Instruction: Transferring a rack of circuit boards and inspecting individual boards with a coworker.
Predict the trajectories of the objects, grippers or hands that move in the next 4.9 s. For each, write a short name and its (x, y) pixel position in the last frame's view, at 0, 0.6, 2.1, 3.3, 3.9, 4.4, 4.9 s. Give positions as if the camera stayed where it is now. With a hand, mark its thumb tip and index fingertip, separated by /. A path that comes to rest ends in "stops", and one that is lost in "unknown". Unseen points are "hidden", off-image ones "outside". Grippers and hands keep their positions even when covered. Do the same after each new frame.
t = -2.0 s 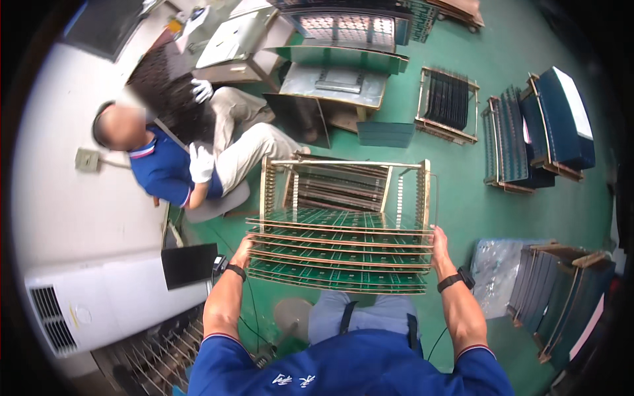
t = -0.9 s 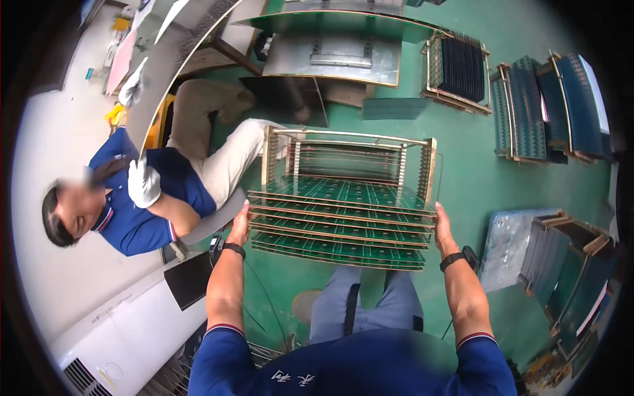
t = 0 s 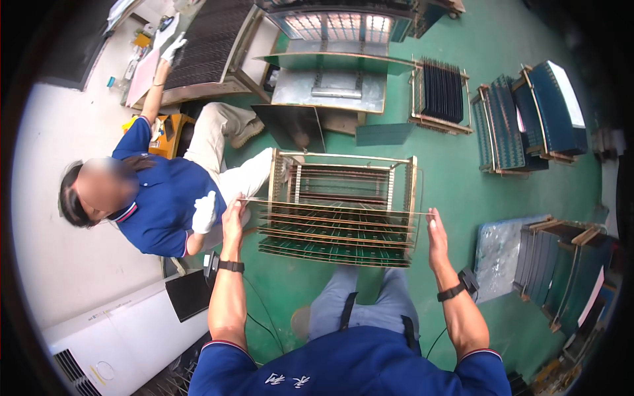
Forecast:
green circuit board panel: (337, 209) (469, 308) (509, 293) (521, 329) (530, 329) (525, 329) (518, 330)
left hand: (237, 202)/(240, 194) (255, 188)/(238, 157) (399, 273)/(399, 269) (394, 256)/(409, 240) (387, 242)/(408, 240) (392, 249)/(401, 241) (398, 262)/(410, 246)
right hand: (433, 221)/(434, 208) (595, 287)/(610, 247) (567, 321)/(567, 315) unknown

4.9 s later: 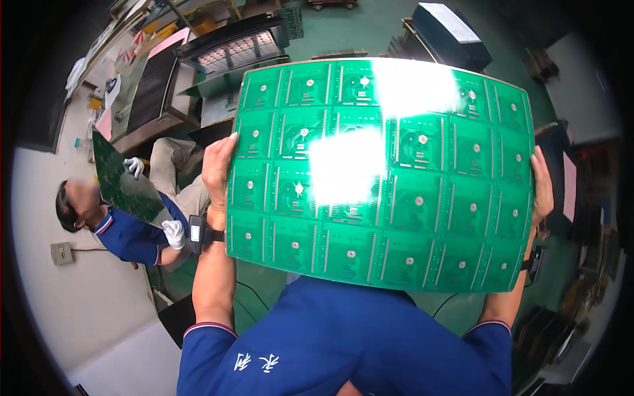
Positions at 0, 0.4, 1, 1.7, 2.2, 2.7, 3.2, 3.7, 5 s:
green circuit board panel: (382, 173) (385, 176) (379, 171) (352, 164) (343, 160) (335, 166) (358, 156) (328, 156) (429, 136)
left hand: (248, 157)/(237, 135) (253, 162)/(241, 138) (250, 163)/(235, 137) (239, 149)/(230, 127) stops
right hand: (522, 169)/(535, 151) (519, 172)/(533, 152) (515, 170)/(530, 153) (512, 175)/(531, 156) (505, 176)/(527, 154) unknown

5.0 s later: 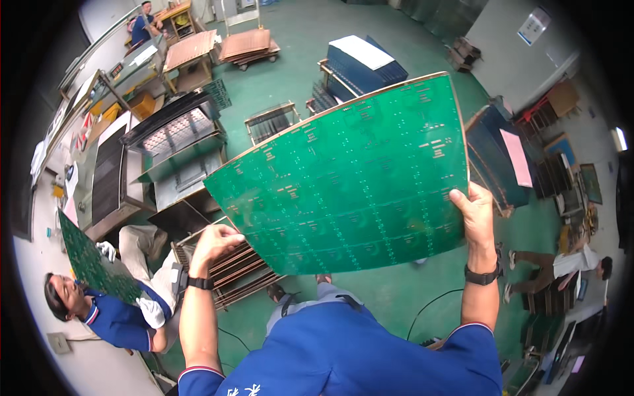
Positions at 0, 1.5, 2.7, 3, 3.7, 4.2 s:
green circuit board panel: (349, 183) (360, 216) (271, 242) (153, 206) (151, 186) (186, 213)
left hand: (242, 238)/(236, 240) (291, 201)/(281, 202) (256, 207)/(234, 202) (156, 185)/(144, 172) (145, 200)/(137, 203) (180, 219)/(172, 220)
right hand: (453, 192)/(447, 185) (444, 207)/(443, 207) (518, 195)/(511, 183) (455, 207)/(454, 200) (395, 272)/(397, 266) (397, 297)/(399, 293)

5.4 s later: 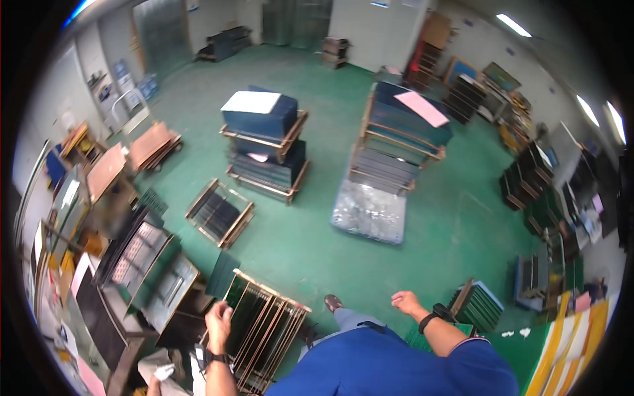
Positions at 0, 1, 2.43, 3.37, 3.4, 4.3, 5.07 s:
left hand: (229, 310)/(226, 304) (362, 303)/(354, 298) (235, 189)/(188, 192) (336, 287)/(331, 297) (339, 297)/(334, 306) (332, 318)/(332, 322) (362, 298)/(362, 304)
right hand: (394, 303)/(392, 300) (420, 267)/(418, 266) (399, 261)/(400, 263) (390, 267)/(388, 270) (390, 268)/(387, 270) (402, 271)/(401, 272) (425, 275)/(422, 277)

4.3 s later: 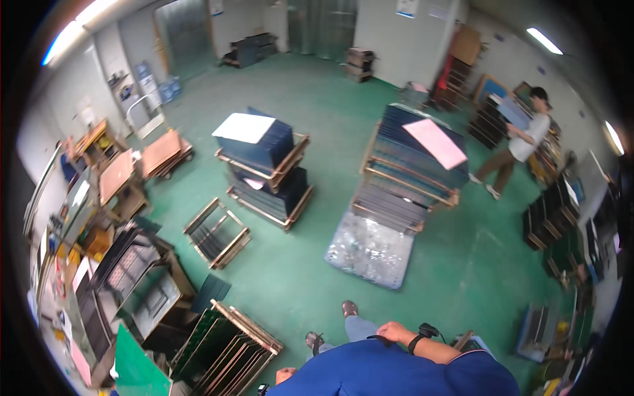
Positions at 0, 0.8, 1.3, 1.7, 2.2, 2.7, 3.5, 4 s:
left hand: (294, 366)/(295, 369) (328, 354)/(329, 358) (244, 299)/(251, 276) (338, 314)/(341, 314) (316, 291)/(314, 291) (343, 329)/(340, 330) (406, 309)/(401, 311) (433, 277)/(430, 281)
right hand: (378, 333)/(377, 333) (409, 334)/(406, 335) (461, 250)/(441, 250) (431, 321)/(427, 319) (438, 312)/(435, 310) (451, 313)/(449, 311) (485, 306)/(480, 309) (499, 278)/(496, 273)

